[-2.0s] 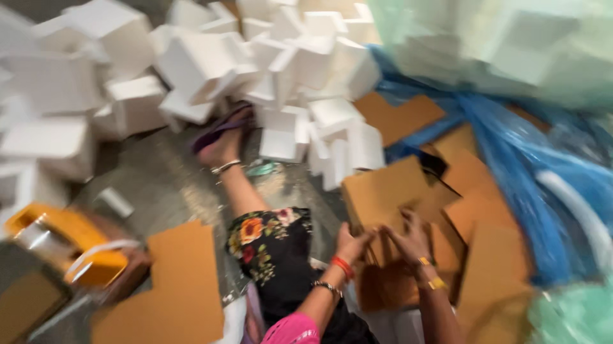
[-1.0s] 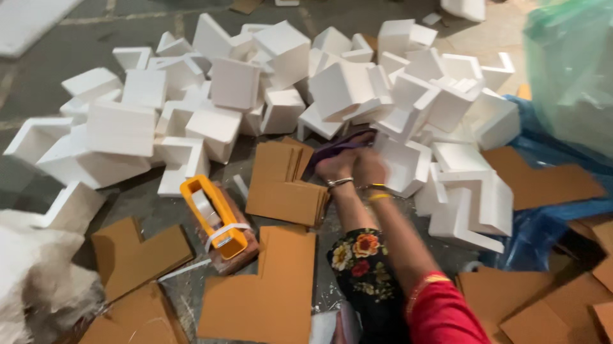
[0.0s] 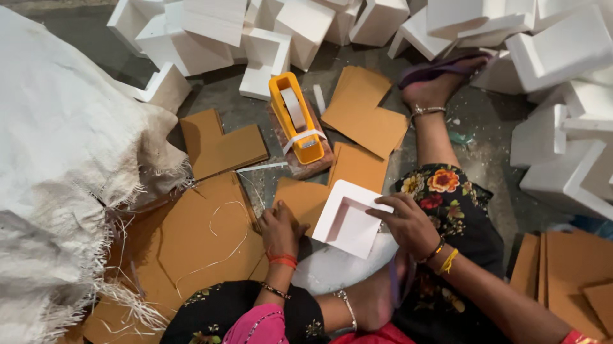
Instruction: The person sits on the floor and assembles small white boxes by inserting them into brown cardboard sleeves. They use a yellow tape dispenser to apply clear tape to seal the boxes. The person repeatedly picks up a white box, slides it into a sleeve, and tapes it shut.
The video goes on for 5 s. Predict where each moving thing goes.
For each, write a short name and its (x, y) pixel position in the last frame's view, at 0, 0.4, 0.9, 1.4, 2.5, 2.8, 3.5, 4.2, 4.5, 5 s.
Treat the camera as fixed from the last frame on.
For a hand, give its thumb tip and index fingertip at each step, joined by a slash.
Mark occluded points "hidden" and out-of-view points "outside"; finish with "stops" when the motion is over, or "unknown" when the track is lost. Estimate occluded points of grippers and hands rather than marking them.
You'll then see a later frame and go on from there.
white foam corner piece: (351, 219) (368, 218) (360, 218) (350, 218) (339, 205) (345, 204) (313, 205) (289, 195) (285, 197) (295, 194)
L-shaped brown cardboard cutout: hidden hidden (377, 117) (389, 94) (341, 240) (344, 233) (330, 225) (324, 221) (323, 223) (332, 223)
left hand: (306, 226)/(281, 201) (302, 221)/(279, 203) (329, 223)/(319, 194) (320, 220)/(312, 189) (311, 206)/(318, 192) (330, 218)/(316, 191) (310, 217)/(288, 186) (307, 191)/(301, 182) (317, 201)/(302, 182) (311, 204)/(308, 180)
right hand: (388, 222)/(369, 209) (398, 223)/(380, 211) (377, 171)/(378, 152) (401, 149)/(407, 99) (357, 257)/(334, 237) (355, 278)/(338, 238) (348, 181)/(347, 185) (324, 136)/(324, 142) (310, 123)/(315, 133) (333, 199)/(340, 182)

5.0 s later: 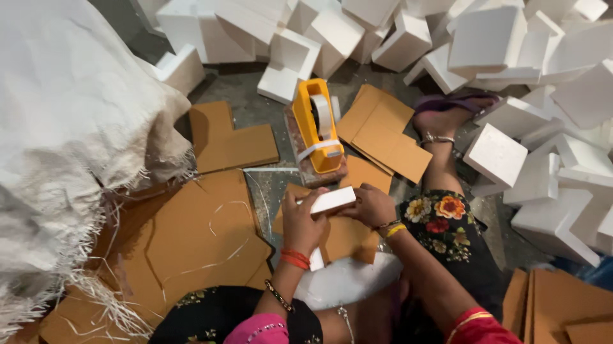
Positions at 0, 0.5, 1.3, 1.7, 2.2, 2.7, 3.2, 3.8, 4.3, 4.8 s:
white foam corner piece: (329, 204) (337, 223) (322, 211) (341, 199) (333, 204) (340, 215) (336, 191) (337, 209) (336, 201) (337, 202)
L-shaped brown cardboard cutout: (341, 236) (344, 249) (341, 235) (349, 233) (342, 237) (344, 243) (335, 223) (345, 243) (343, 236) (344, 236)
left hand: (323, 215)/(324, 190) (326, 233)/(339, 211) (313, 214)/(308, 196) (337, 205)/(337, 186) (336, 214)/(338, 190) (331, 228)/(343, 210) (318, 227)/(313, 212) (336, 209)/(338, 194) (336, 203)/(332, 187) (330, 212)/(333, 188)
right hand: (341, 212)/(348, 195) (351, 198)/(349, 200) (355, 207)/(353, 188) (321, 143)/(325, 148) (347, 213)/(361, 207) (340, 191)/(340, 195) (362, 212)/(359, 196) (336, 152)/(332, 149) (346, 213)/(350, 222) (330, 165)/(331, 170)

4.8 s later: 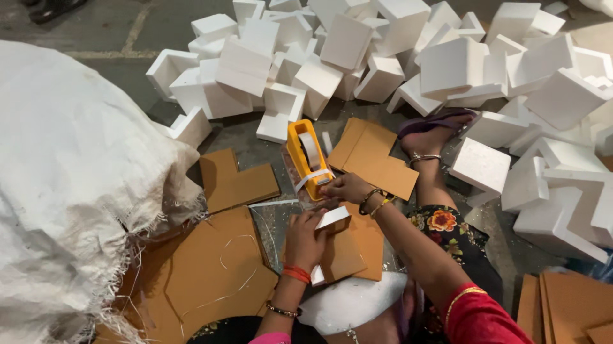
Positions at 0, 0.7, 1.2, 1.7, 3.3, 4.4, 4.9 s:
white foam corner piece: (329, 223) (411, 256) (354, 255) (354, 236) hidden hidden hidden
L-shaped brown cardboard cutout: (340, 254) (385, 281) (363, 253) (357, 234) hidden hidden hidden
white foam corner piece: (480, 167) (480, 167) (480, 167) (480, 167) (480, 167) (359, 237) (354, 242)
L-shaped brown cardboard cutout: hidden hidden hidden hidden (368, 156) (368, 156) (379, 149)
left hand: (324, 233)/(324, 210) (362, 254)/(340, 230) (333, 236)/(332, 224) (345, 220)/(334, 208) (317, 249)/(306, 235) (341, 240)/(326, 210) (330, 247)/(323, 214)
right hand: (324, 190)/(326, 195) (423, 240)/(402, 222) (328, 169)/(331, 167) (351, 222)/(362, 199) (485, 180)/(485, 175) (368, 206)/(360, 196) (406, 209)/(404, 162)

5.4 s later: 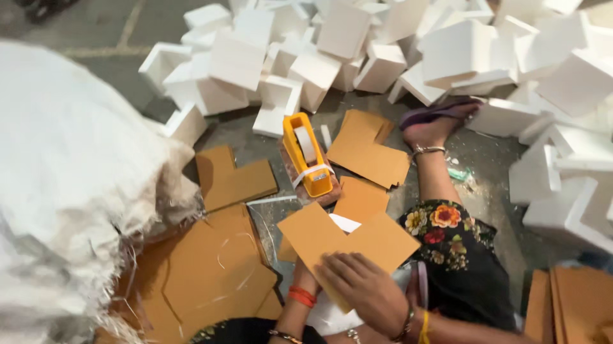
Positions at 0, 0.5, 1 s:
white foam corner piece: (344, 225) (355, 224) (338, 245)
L-shaped brown cardboard cutout: (345, 248) (355, 251) (342, 273)
left hand: (328, 249)/(325, 246) (334, 225)/(333, 205) (319, 255)/(308, 222)
right hand: (347, 293)/(320, 265) (359, 287)/(344, 253) (404, 218)/(402, 217)

